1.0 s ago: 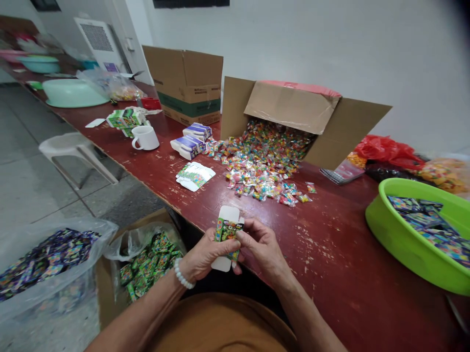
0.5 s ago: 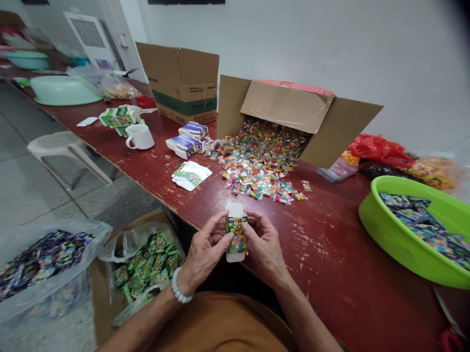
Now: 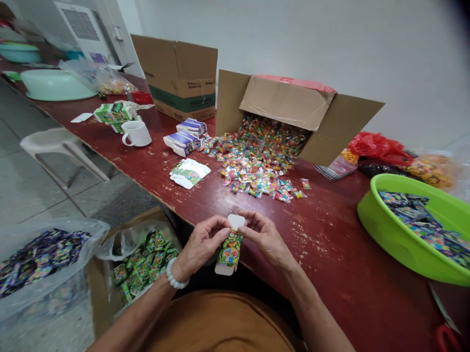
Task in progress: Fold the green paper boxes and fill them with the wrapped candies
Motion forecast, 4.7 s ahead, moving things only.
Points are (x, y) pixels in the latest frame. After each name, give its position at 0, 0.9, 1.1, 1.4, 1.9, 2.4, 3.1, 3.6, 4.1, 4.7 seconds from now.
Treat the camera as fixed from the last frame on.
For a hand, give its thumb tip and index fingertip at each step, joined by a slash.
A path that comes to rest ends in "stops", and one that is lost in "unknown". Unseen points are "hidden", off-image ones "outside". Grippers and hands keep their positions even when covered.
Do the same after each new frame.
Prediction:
green paper candy box: (230, 248) (230, 243) (227, 243) (225, 243) (227, 239) (223, 239) (209, 220) (216, 216) (233, 243) (227, 236)
left hand: (233, 230)/(231, 230) (227, 214)/(248, 220) (227, 215)/(248, 227) (227, 214)/(244, 218) (229, 213)/(247, 228) (224, 209)/(241, 222) (214, 212)/(208, 200) (213, 211)/(205, 208) (236, 251)/(243, 232) (230, 219)/(240, 219)
right hand: (239, 227)/(240, 219) (237, 225)/(239, 227) (236, 224)/(237, 226) (235, 226)/(232, 230) (231, 222)/(233, 225) (231, 224)/(224, 225) (237, 196)/(233, 196) (248, 201)/(244, 201) (244, 209)/(240, 214) (247, 211)/(245, 202)

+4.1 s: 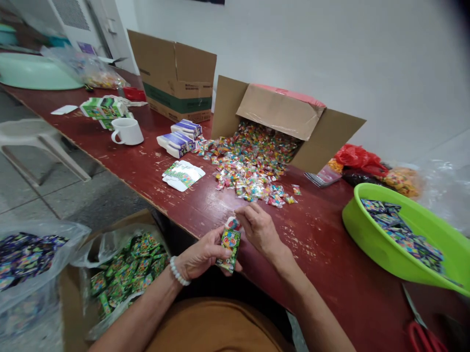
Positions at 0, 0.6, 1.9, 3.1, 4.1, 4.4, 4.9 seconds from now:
green paper candy box: (229, 248) (223, 241) (226, 246) (197, 259) hidden hidden hidden
green paper candy box: hidden hidden hidden hidden (188, 187) (190, 194) (218, 221)
stack of flat green paper boxes: (184, 175) (184, 175) (184, 175) (184, 175) (193, 186) (196, 192) (192, 193)
left hand: (233, 256)/(239, 237) (227, 223)/(236, 224) (228, 216)/(243, 226) (197, 234)/(203, 232) (195, 199)/(191, 186) (196, 208)/(193, 196) (217, 218)/(207, 219)
right hand: (241, 214)/(236, 219) (244, 216)/(242, 207) (237, 229)/(230, 232) (201, 272)/(207, 225) (219, 240)/(214, 229) (218, 241)/(214, 230) (235, 219)/(236, 208)

